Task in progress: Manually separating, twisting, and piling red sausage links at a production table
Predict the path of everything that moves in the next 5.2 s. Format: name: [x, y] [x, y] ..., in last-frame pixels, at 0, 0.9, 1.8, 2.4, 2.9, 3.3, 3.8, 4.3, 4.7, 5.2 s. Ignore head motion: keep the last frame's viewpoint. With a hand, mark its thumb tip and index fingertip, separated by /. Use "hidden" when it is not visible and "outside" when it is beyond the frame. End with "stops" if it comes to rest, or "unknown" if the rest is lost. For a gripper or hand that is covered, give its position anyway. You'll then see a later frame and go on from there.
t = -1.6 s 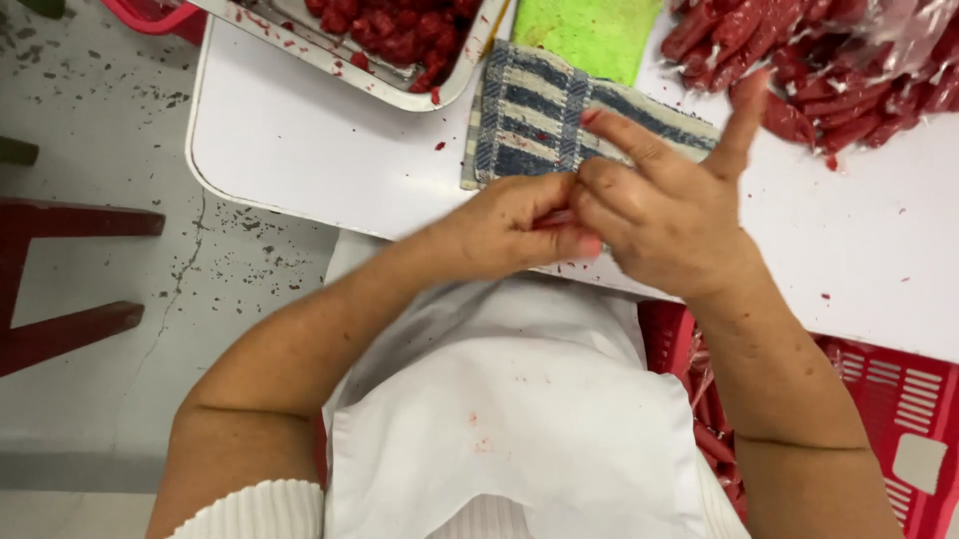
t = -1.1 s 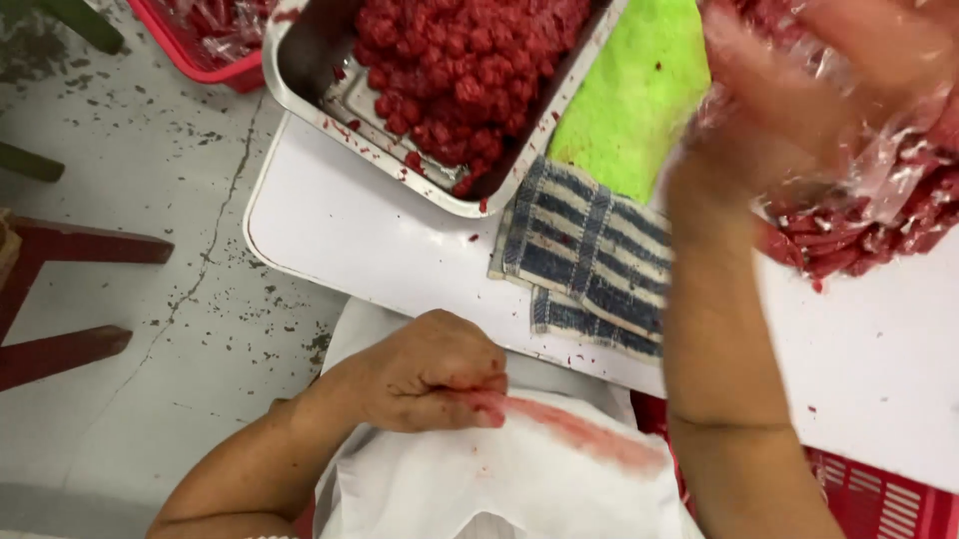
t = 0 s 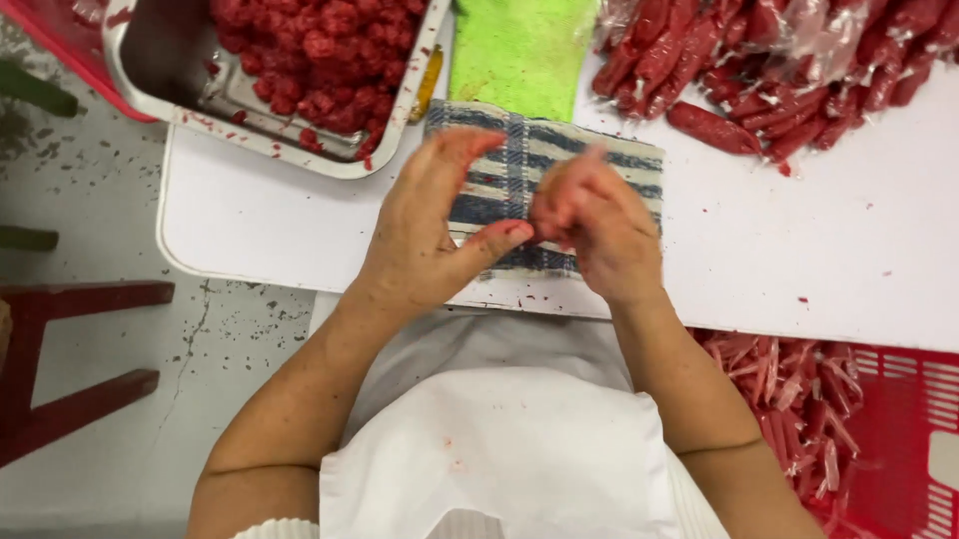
red sausage in clear casing: [551, 222] [542, 222] [519, 189] [553, 253] [563, 250] [547, 243] [614, 320] hidden hidden hidden
red sausage in clear casing: [713, 129] [713, 129] [713, 129] [713, 129] [713, 129] [713, 129] [713, 129] [744, 157] [646, 286] [569, 267]
left hand: [537, 237]/[517, 152] [493, 243]/[512, 275] [561, 209]/[569, 226] [562, 247]/[551, 260] [583, 266]/[551, 239] [559, 250]/[549, 200] [633, 251]/[629, 254] [735, 172]/[713, 162] [619, 255]/[622, 251] [579, 283]/[556, 285]
right hand: [560, 194]/[555, 222] [505, 264]/[504, 256] [585, 190]/[579, 184] [572, 252]/[560, 260] [579, 260]/[562, 240] [549, 233]/[596, 186] [600, 297]/[578, 300] [700, 363]/[683, 319] [815, 218]/[758, 243] [599, 271]/[597, 213]

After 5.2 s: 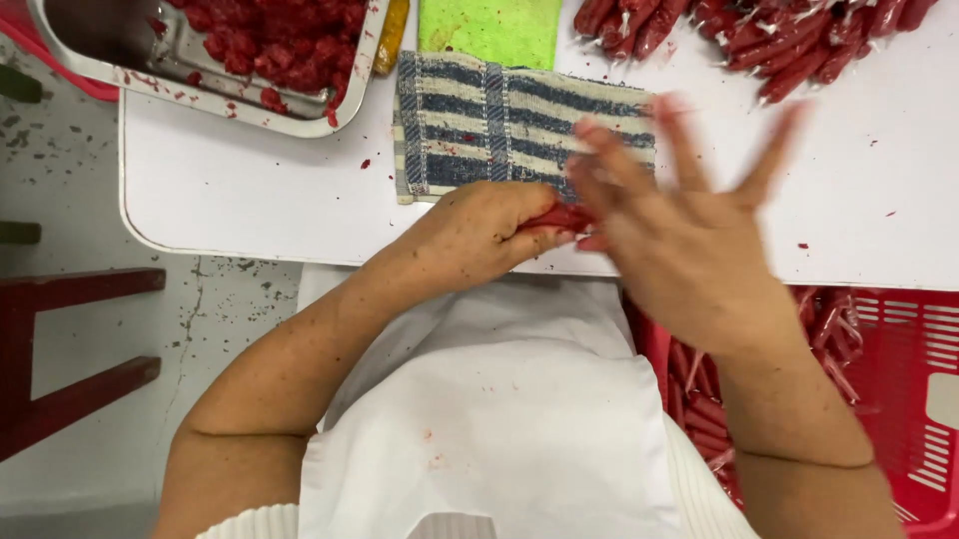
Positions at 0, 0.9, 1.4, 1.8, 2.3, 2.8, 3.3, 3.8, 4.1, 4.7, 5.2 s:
red sausage in clear casing: [554, 219] [431, 230] [258, 293] [385, 248] [488, 153] [544, 171] [534, 189] [512, 157] [532, 149] [552, 192] [520, 190]
left hand: [566, 235]/[541, 240] [443, 276]/[439, 238] [257, 296]/[270, 307] [397, 189]/[398, 225] [493, 88]/[518, 96] [407, 132]/[449, 120] [490, 255]/[475, 264] [559, 193]/[567, 208] [549, 183]/[541, 207] [567, 221]/[539, 193] [539, 196]/[509, 177]
right hand: [585, 220]/[581, 157] [447, 196]/[482, 211] outside [412, 149]/[382, 127] [496, 153]/[507, 171] [544, 172]/[545, 181] [559, 253]/[531, 259] [574, 164]/[573, 162] [562, 174]/[563, 177] [563, 199]/[548, 193] [526, 193]/[515, 175]

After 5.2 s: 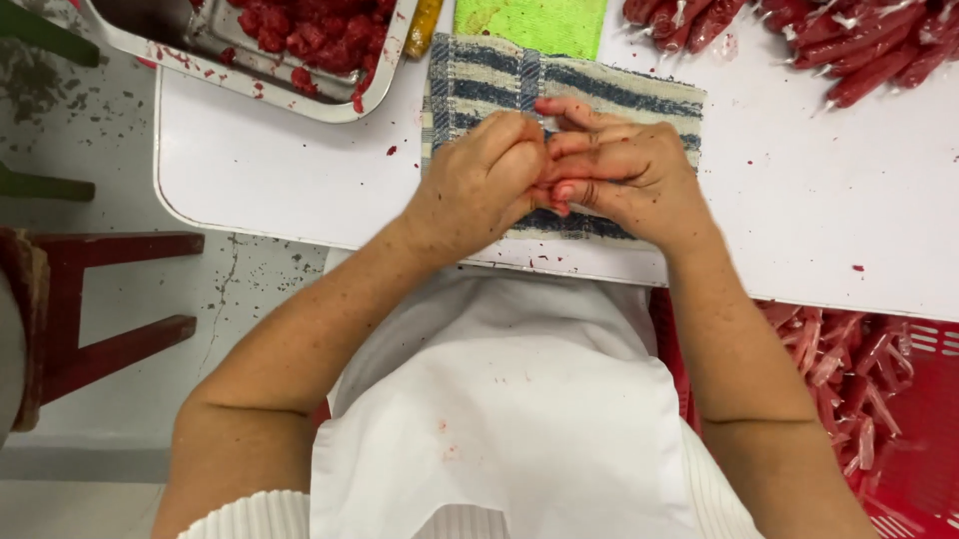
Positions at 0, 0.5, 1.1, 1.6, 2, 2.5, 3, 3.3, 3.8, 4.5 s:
red sausage in clear casing: [545, 186] [550, 156] [801, 376] hidden hidden hidden hidden hidden hidden hidden
red sausage in clear casing: hidden hidden outside [625, 77] [538, 196] [556, 189] [496, 216] [470, 235] [334, 277] [538, 169]
left hand: [566, 193]/[535, 171] [535, 159]/[543, 145] outside [664, 41]/[663, 33] [556, 120]/[571, 126] [557, 203]/[535, 205] [529, 268]/[514, 226] [495, 267]/[466, 255] [368, 304]/[364, 297] [564, 130]/[591, 124]
right hand: [551, 190]/[541, 170] [519, 170]/[552, 114] [780, 371]/[800, 369] [715, 133]/[679, 63] [723, 69]/[658, 106] [573, 205]/[594, 120] [532, 196]/[540, 209] [589, 186]/[583, 182] outside [546, 171]/[530, 178]

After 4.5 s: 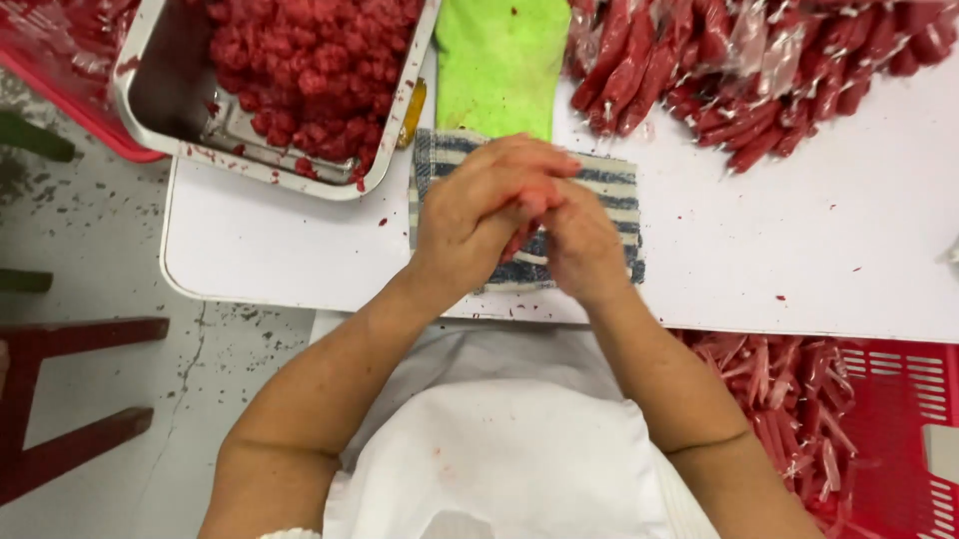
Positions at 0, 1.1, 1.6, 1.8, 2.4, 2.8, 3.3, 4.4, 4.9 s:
red sausage in clear casing: [524, 228] [537, 295] [532, 199] [553, 172] [600, 203] [605, 208] [606, 207] [603, 211] [580, 233]
yellow-handled pricking tool: [412, 112] [412, 112] [412, 112] [412, 112] [412, 112] [431, 111] [453, 110] [536, 185] [438, 111]
left hand: [547, 196]/[566, 192] [514, 318]/[517, 326] [571, 229]/[579, 240] [567, 228]/[565, 243] [458, 147]/[471, 103] [450, 119]/[444, 71] [451, 150]/[441, 101] [558, 193]/[543, 163] [601, 272]/[599, 221]
right hand: [529, 231]/[515, 237] [555, 334]/[542, 338] [589, 205]/[584, 204] [577, 211]/[574, 212] [633, 210]/[636, 206] [640, 218]/[645, 210] [641, 218]/[645, 211] [640, 220]/[642, 215] [586, 246]/[583, 242]

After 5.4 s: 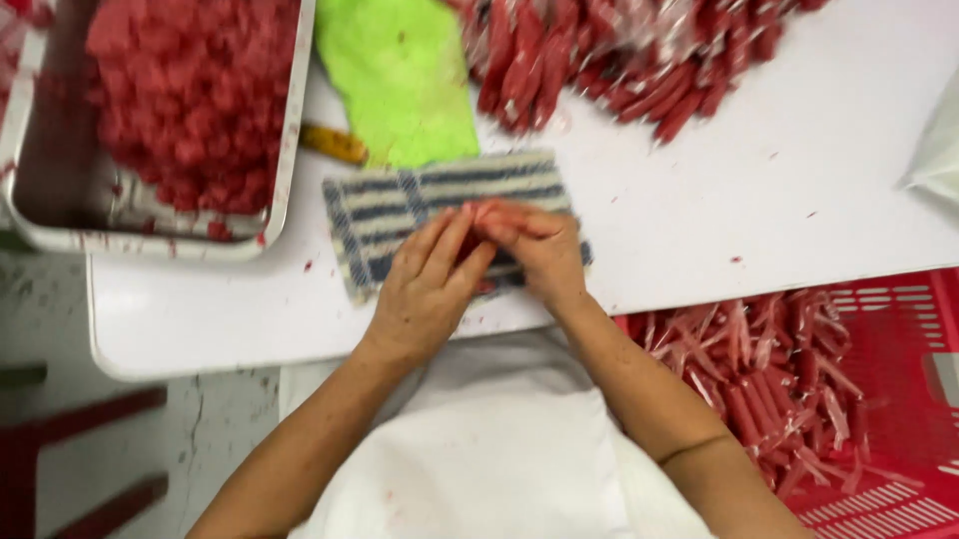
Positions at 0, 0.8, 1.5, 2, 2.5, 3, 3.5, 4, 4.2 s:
red sausage in clear casing: [474, 237] [475, 235] [760, 374] hidden hidden hidden hidden hidden hidden
red sausage in clear casing: hidden hidden [553, 69] [499, 235] [452, 258] [443, 292] [414, 286] [361, 325] [332, 376]
left hand: [484, 266]/[485, 237] [478, 249]/[485, 244] [576, 89]/[536, 54] [489, 263]/[487, 243] [471, 273]/[464, 275] [472, 301]/[439, 318] [455, 311]/[417, 296] [371, 366]/[391, 303] [328, 382]/[320, 393]
right hand: [482, 230]/[481, 219] [470, 259]/[470, 195] [725, 356]/[743, 320] [569, 148]/[532, 127] [502, 229]/[475, 145] [458, 273]/[447, 247] [429, 259]/[443, 270] [383, 277]/[412, 272] [432, 288]/[428, 276]

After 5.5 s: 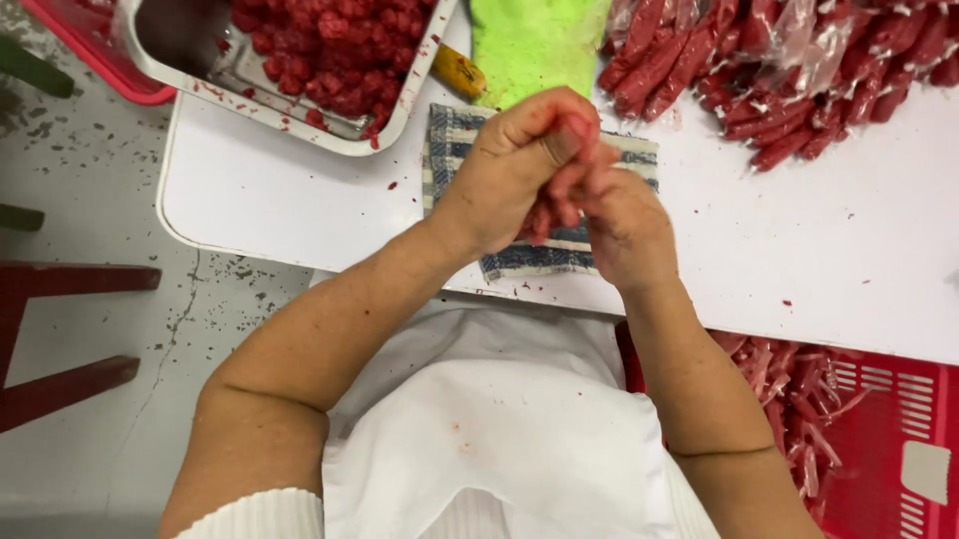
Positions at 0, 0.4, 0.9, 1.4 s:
red sausage in clear casing: [548, 207] [611, 189] [540, 218] [537, 225]
left hand: [593, 133]/[604, 154] [599, 186]/[624, 180] [502, 278]/[508, 291] [570, 228]/[581, 244]
right hand: [568, 204]/[562, 201] [603, 206]/[578, 222] [530, 271]/[514, 267] [599, 215]/[596, 211]

